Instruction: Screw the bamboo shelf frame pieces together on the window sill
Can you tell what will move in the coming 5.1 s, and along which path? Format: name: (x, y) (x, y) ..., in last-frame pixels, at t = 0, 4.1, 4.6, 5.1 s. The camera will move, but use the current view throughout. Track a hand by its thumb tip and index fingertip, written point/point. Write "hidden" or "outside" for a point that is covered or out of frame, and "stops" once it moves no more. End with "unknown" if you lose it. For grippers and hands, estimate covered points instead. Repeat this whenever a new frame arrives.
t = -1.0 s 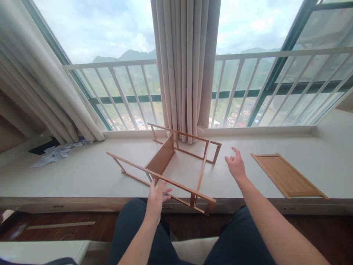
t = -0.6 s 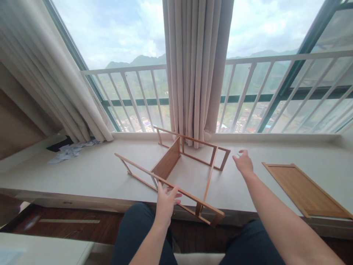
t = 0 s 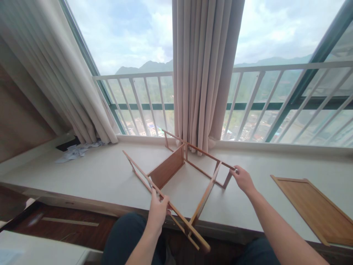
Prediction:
bamboo shelf frame: (179, 180) (195, 182) (195, 179) (199, 178)
left hand: (169, 195)/(159, 185) (177, 145)/(184, 141) (180, 145)/(186, 142) (195, 149)/(198, 145)
right hand: (231, 170)/(231, 172) (129, 201)/(130, 206) (142, 203)/(142, 199) (215, 204)/(215, 210)

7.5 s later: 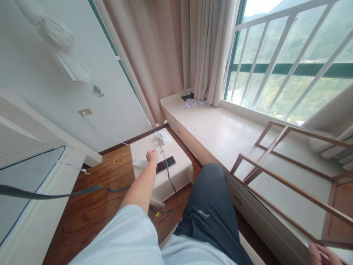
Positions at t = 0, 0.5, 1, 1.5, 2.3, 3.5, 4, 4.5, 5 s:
bamboo shelf frame: (314, 188) (314, 188) (314, 188) (314, 188) (314, 188) (337, 179) (339, 178) (341, 181) (342, 181)

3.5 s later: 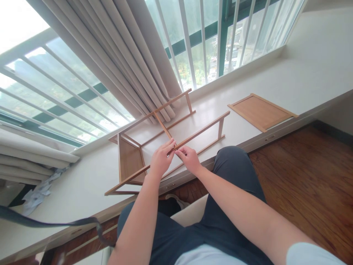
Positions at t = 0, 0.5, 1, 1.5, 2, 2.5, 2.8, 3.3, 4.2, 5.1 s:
right hand: (176, 151)/(178, 155) (176, 150)/(178, 154) (176, 150)/(178, 155) (176, 150)/(179, 155) (177, 150)/(180, 154) (181, 160)/(184, 153) (185, 157)/(185, 157) (182, 156)/(181, 158) (180, 154)/(181, 157) (177, 153)/(177, 158)

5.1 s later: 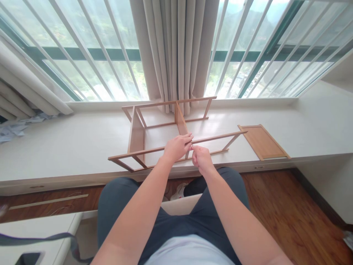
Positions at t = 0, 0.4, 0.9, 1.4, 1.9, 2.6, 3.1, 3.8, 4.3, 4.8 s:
right hand: (193, 146)/(190, 150) (193, 147)/(195, 149) (193, 145)/(191, 149) (195, 152)/(200, 154) (195, 153)/(199, 160) (196, 153)/(197, 162) (195, 152)/(194, 156) stops

